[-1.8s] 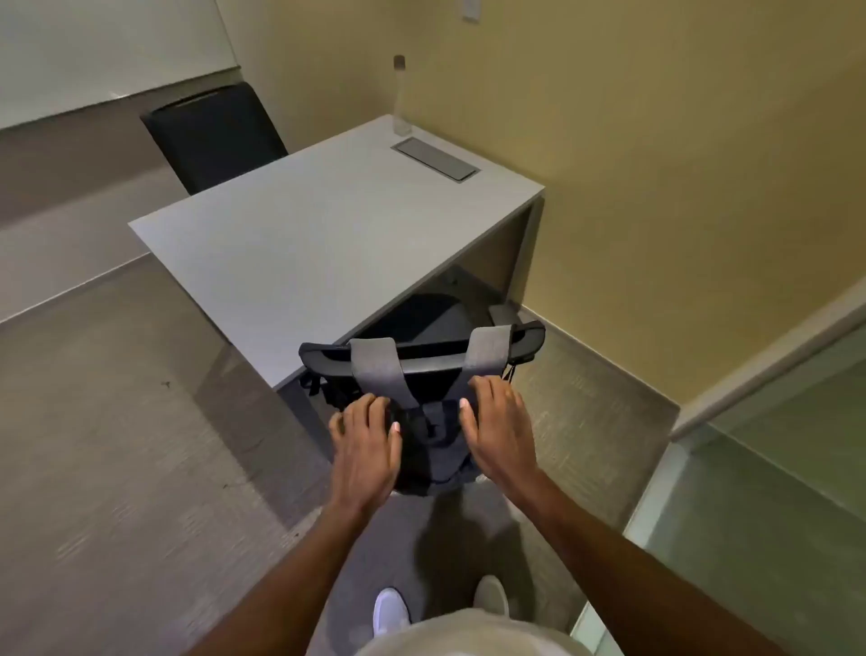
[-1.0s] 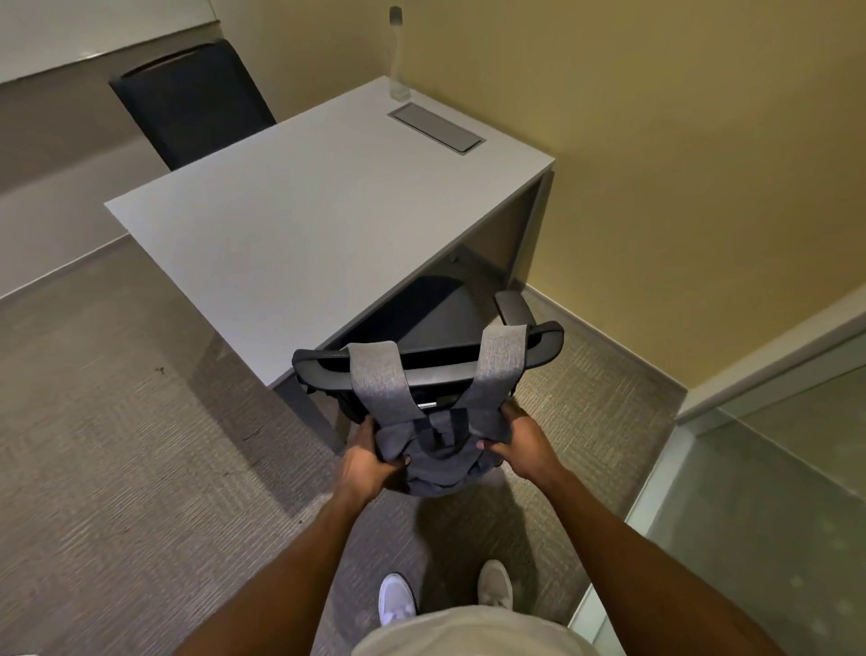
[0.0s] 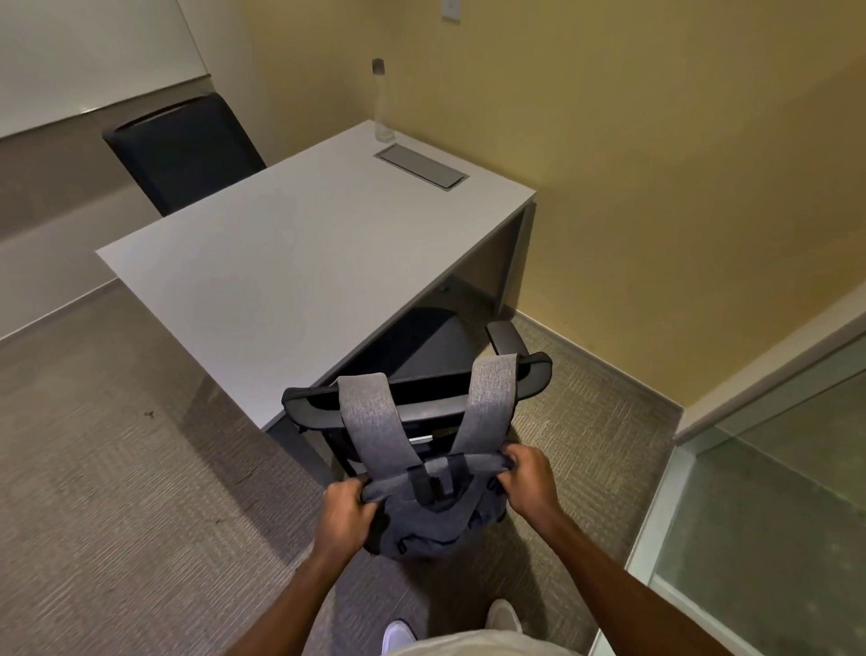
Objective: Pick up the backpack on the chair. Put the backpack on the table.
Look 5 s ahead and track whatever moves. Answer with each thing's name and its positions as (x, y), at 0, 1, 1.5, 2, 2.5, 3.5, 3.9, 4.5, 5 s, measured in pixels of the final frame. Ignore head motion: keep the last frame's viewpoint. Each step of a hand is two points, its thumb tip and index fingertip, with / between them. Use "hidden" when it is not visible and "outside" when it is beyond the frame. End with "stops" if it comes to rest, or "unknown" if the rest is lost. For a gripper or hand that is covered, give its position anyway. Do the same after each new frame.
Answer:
gray backpack: (433, 500) (446, 487) (462, 489) (426, 518) (379, 531) (405, 589) (556, 563) (778, 393) (751, 230)
left hand: (372, 501)/(376, 505) (382, 458)/(396, 448) (409, 462)/(420, 458) (392, 480)/(402, 471) (358, 486)/(362, 493) (394, 494)/(407, 490) (536, 464)/(537, 489) (799, 255)/(752, 279) (738, 153)/(738, 160)
right hand: (501, 474)/(499, 474) (483, 337)/(486, 348) (570, 383)/(563, 400) (411, 374)/(411, 382) (343, 394)/(342, 381) (533, 487)/(537, 455) (658, 503)/(676, 452) outside (847, 186)/(853, 186)

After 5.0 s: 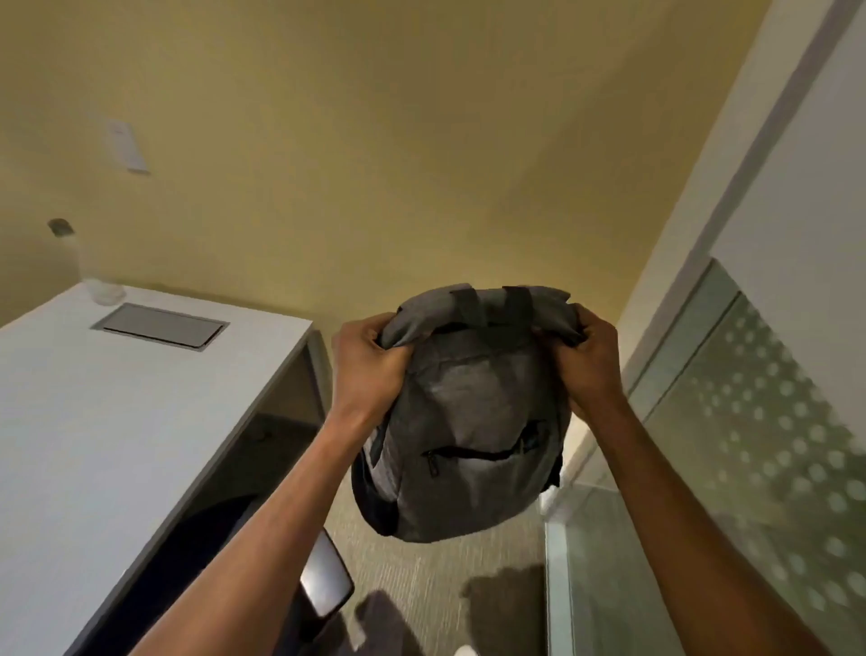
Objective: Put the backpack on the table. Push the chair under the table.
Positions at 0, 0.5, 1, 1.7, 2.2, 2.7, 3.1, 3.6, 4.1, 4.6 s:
gray backpack: (467, 413) (354, 331) (252, 306) (234, 305) (244, 304) (243, 304) (236, 292) (237, 270) (229, 271) (229, 271)
left hand: (417, 332)/(420, 339) (294, 247)/(303, 241) (188, 203)/(191, 197) (197, 201)/(193, 205) (189, 204)/(186, 217) (189, 202)/(186, 212) (196, 206)/(171, 209) (218, 266)/(192, 264) (208, 390)/(172, 376) (86, 616)/(78, 603)
right hand: (536, 331)/(542, 330) (396, 245)/(394, 236) (281, 218)/(281, 208) (249, 210)/(255, 212) (252, 237)/(282, 241) (250, 238)/(283, 245) (251, 230)/(287, 229) (266, 267)/(300, 252) (248, 351)/(278, 317) (144, 617)/(173, 560)

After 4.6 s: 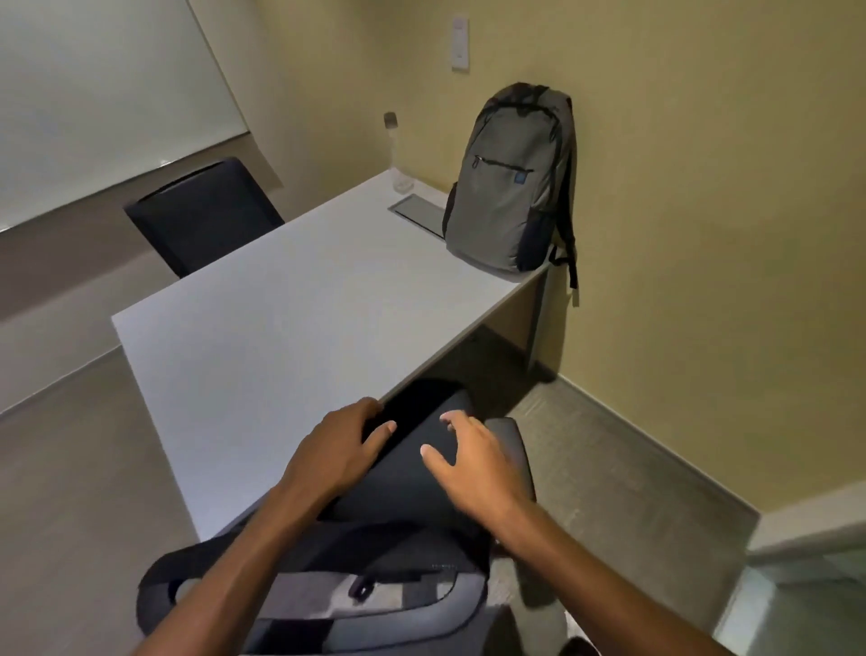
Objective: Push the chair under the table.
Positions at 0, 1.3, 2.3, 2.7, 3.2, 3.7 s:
black office chair: (372, 541) (327, 546) (431, 457) (457, 414) (459, 368) (460, 331)
left hand: (391, 421)/(383, 409) (275, 591)/(282, 558) (419, 465)/(404, 464) (479, 408)/(436, 400) (481, 361)/(434, 362) (481, 323)/(436, 336)
right hand: (424, 443)/(443, 413) (333, 601)/(369, 560) (471, 446)/(469, 422) (496, 387)/(488, 369) (487, 337)/(478, 327) (483, 303)/(475, 297)

